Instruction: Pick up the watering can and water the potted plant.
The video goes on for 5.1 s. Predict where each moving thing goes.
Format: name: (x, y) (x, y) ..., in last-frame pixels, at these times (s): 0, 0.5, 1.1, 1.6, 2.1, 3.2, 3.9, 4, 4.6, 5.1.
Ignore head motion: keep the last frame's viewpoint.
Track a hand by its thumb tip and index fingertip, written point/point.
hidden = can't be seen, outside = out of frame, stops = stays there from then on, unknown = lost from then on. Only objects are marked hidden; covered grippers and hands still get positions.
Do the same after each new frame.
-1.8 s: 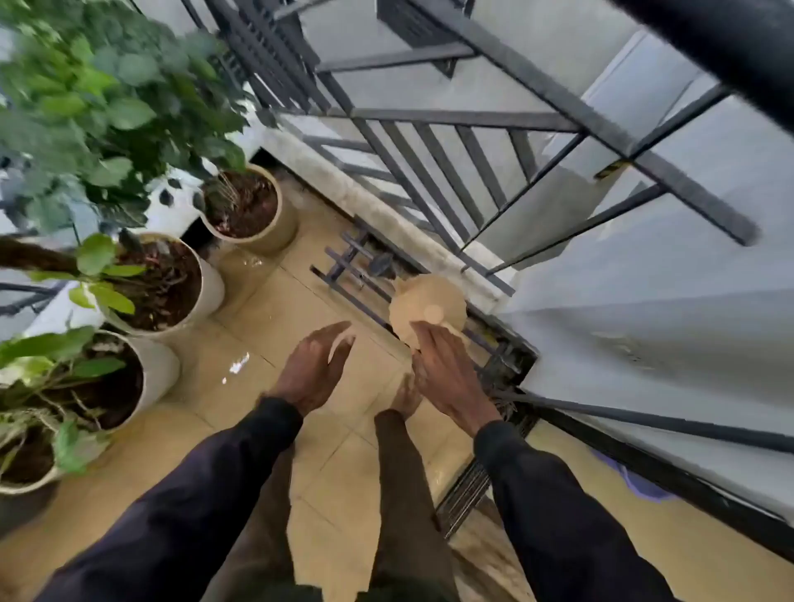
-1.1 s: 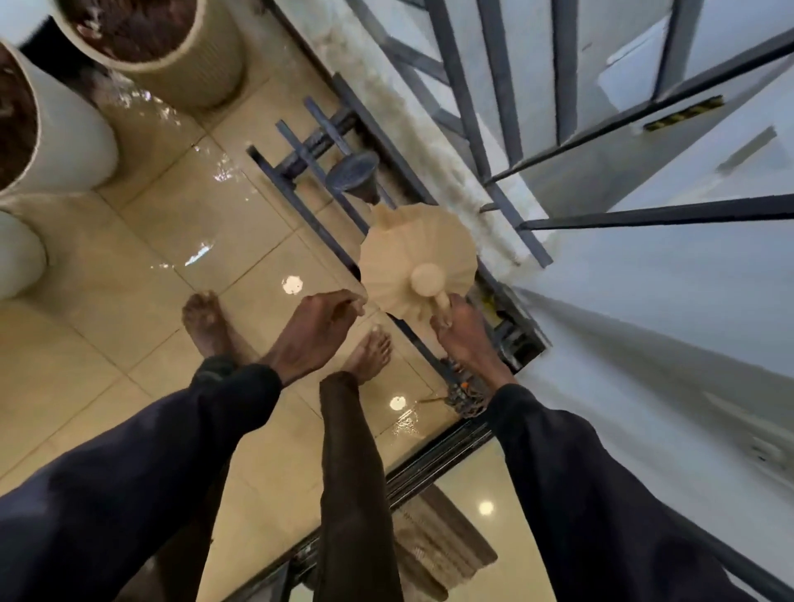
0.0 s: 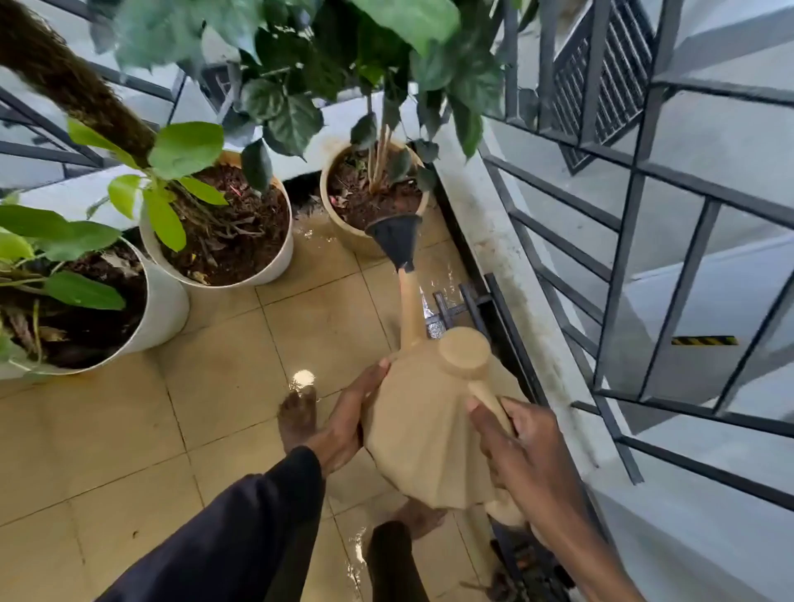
beige watering can with black nozzle: (439, 416) (397, 334) (411, 289) (408, 281) (406, 270) (408, 289) (409, 295) (409, 295) (426, 299) (430, 297)
left hand: (390, 361)/(402, 371) (348, 301)/(374, 325) (350, 270)/(376, 300) (350, 273)/(372, 309) (349, 262)/(373, 298) (351, 273)/(367, 285) (348, 269)/(364, 282) (349, 269)/(366, 283) (365, 271)/(379, 286) (367, 268)/(377, 283)
right hand: (469, 402)/(482, 443) (425, 295)/(433, 327) (441, 225)/(444, 249) (427, 203)/(430, 230) (425, 193)/(426, 213) (443, 235)/(460, 298) (459, 259)/(472, 320) (457, 259)/(478, 323) (487, 268)/(513, 329) (492, 270)/(518, 333)

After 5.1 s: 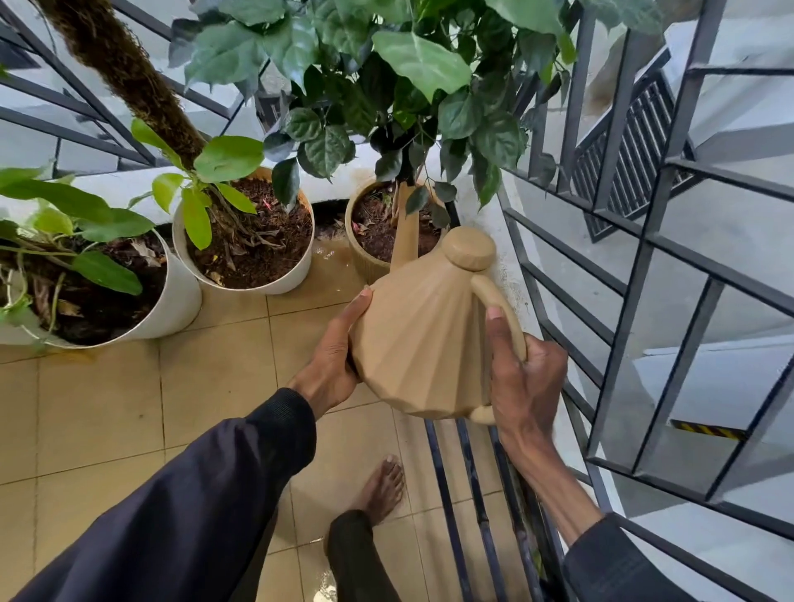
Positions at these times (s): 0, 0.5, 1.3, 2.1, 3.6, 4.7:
beige watering can with black nozzle: (429, 329) (408, 330) (346, 368) (233, 351) (185, 353) (163, 351)
left hand: (373, 292)/(381, 309) (355, 290)/(365, 305) (297, 332)/(317, 334) (180, 353)/(217, 358) (136, 353)/(173, 362) (121, 342)/(156, 332)
right hand: (491, 311)/(508, 376) (471, 317)/(477, 381) (401, 352)/(402, 408) (230, 277)/(272, 334) (201, 293)/(194, 331) (149, 291)/(206, 355)

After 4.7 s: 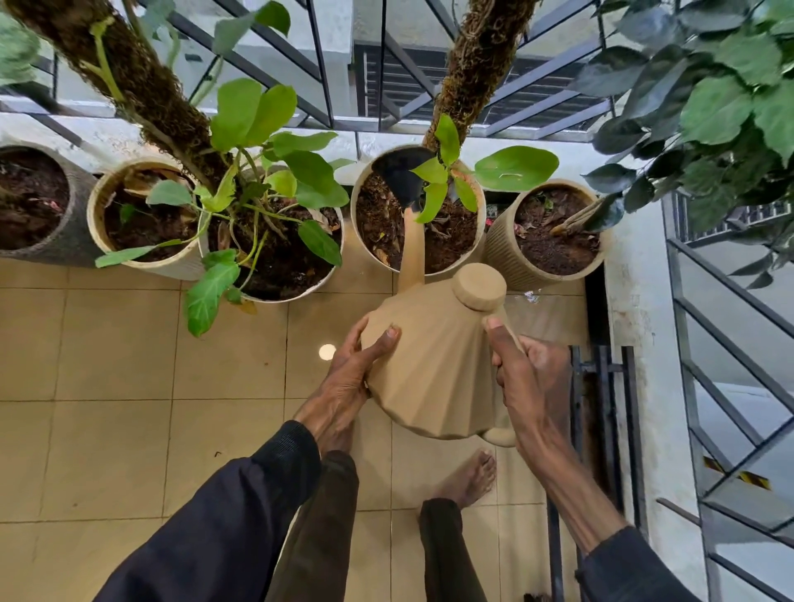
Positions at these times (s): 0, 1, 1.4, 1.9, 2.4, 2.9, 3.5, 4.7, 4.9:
beige watering can with black nozzle: (439, 351) (416, 359) (424, 381) (377, 410) (330, 407) (312, 398) (306, 393) (301, 408) (293, 411)
left hand: (398, 334)/(380, 315) (381, 342)/(366, 310) (384, 366)/(363, 330) (331, 407)/(326, 380) (277, 403)/(300, 395) (262, 391)/(288, 393) (254, 388)/(282, 393) (260, 408)/(259, 378) (248, 413)/(254, 375)
right hand: (489, 308)/(498, 370) (480, 339)/(476, 391) (487, 361)/(485, 413) (398, 366)/(416, 403) (318, 333)/(345, 368) (295, 315)/(327, 358) (291, 307)/(327, 346) (309, 365)/(353, 398) (297, 365)/(352, 407)

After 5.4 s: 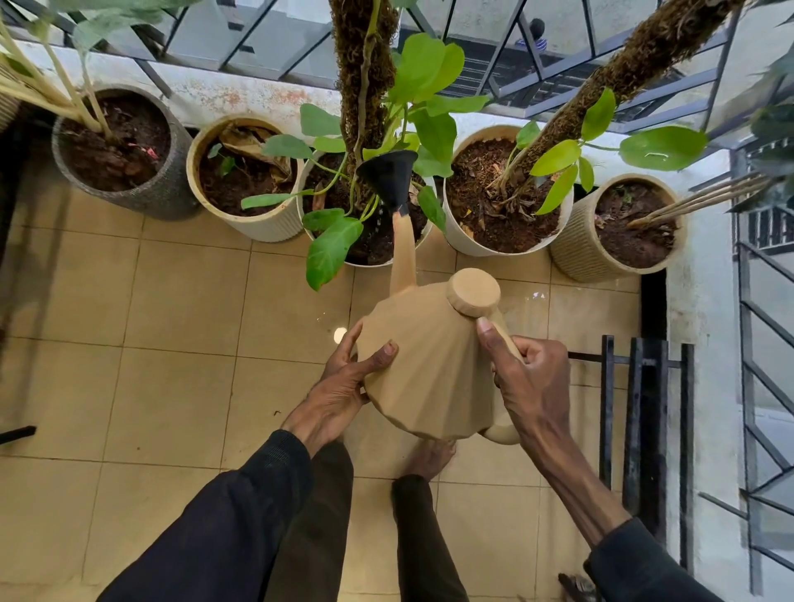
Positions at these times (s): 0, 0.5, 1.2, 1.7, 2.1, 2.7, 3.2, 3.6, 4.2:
beige watering can with black nozzle: (435, 354) (401, 350) (353, 320) (260, 285) (200, 253) (169, 240) (178, 236) (189, 241) (182, 239)
left hand: (399, 351)/(373, 317) (370, 343)/(346, 305) (315, 319)/(293, 285) (214, 281)/(228, 277) (141, 239)/(185, 264) (108, 219)/(155, 260) (122, 223)/(162, 260) (135, 230)/(169, 261) (142, 226)/(165, 242)
right hand: (485, 323)/(498, 375) (463, 322)/(474, 383) (404, 277)/(432, 340) (264, 213)/(300, 263) (194, 165)/(245, 224) (174, 149)/(202, 196) (169, 143)/(208, 191) (179, 149)/(226, 199) (175, 163)/(212, 218)

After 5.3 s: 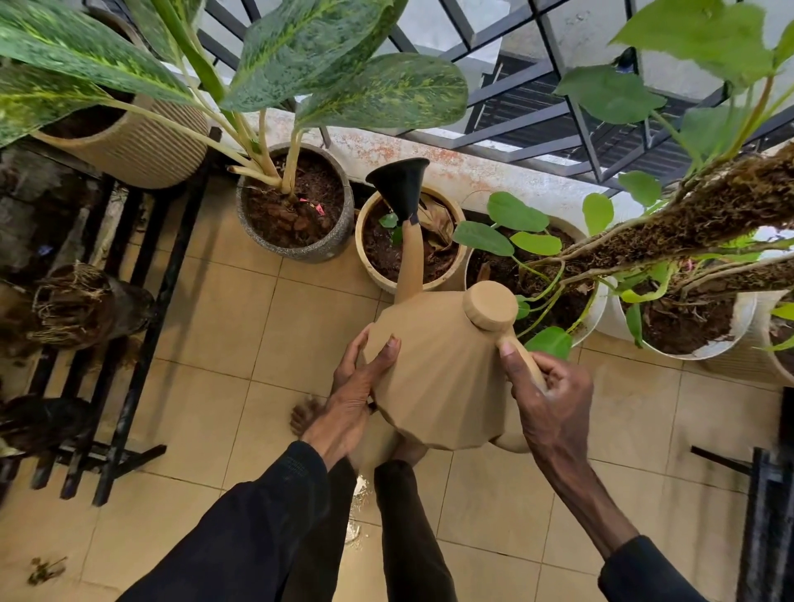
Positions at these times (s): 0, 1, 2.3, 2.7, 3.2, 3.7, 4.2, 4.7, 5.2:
beige watering can with black nozzle: (447, 365) (340, 356) (251, 322) (254, 324) (254, 327) (214, 329) (89, 334) outside outside
left hand: (397, 346)/(374, 326) (291, 331)/(296, 321) (196, 291)/(237, 334) (201, 296)/(234, 337) (198, 297)/(234, 329) (165, 293)/(203, 298) (26, 284)/(113, 279) outside/(17, 227) outside
right hand: (510, 349)/(504, 375) (376, 311)/(389, 361) (247, 227)/(284, 274) (248, 233)/(286, 281) (259, 243)/(287, 292) (232, 259)/(232, 310) (17, 247)/(147, 289) outside/(131, 252) unknown

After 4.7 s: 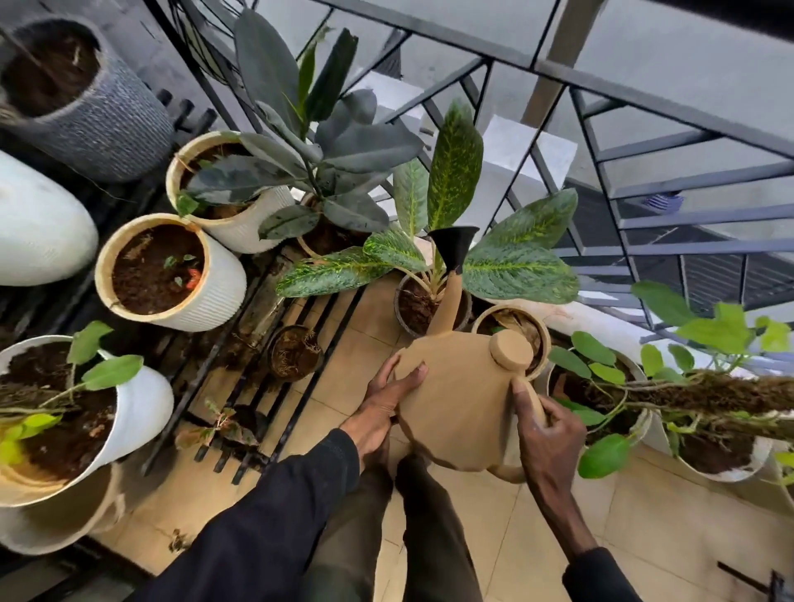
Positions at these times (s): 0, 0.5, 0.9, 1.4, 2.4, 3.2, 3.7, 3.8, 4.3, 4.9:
beige watering can with black nozzle: (462, 396) (462, 371) (404, 345) (335, 301) (320, 271) (322, 259) (317, 254) (316, 255) (304, 261) (305, 258)
left hand: (430, 368)/(406, 350) (424, 348)/(402, 331) (367, 330)/(356, 321) (295, 280)/(308, 301) (277, 254)/(303, 287) (276, 241)/(306, 286) (269, 230)/(304, 284) (268, 231)/(301, 284) (267, 243)/(291, 270) (275, 236)/(284, 248)
right hand: (522, 389)/(513, 393) (529, 353)/(519, 380) (445, 312)/(448, 340) (353, 242)/(371, 278) (332, 199)/(350, 220) (330, 179)/(363, 212) (317, 167)/(358, 207) (317, 171)/(359, 210) (325, 197)/(340, 231) (333, 191)/(364, 245)

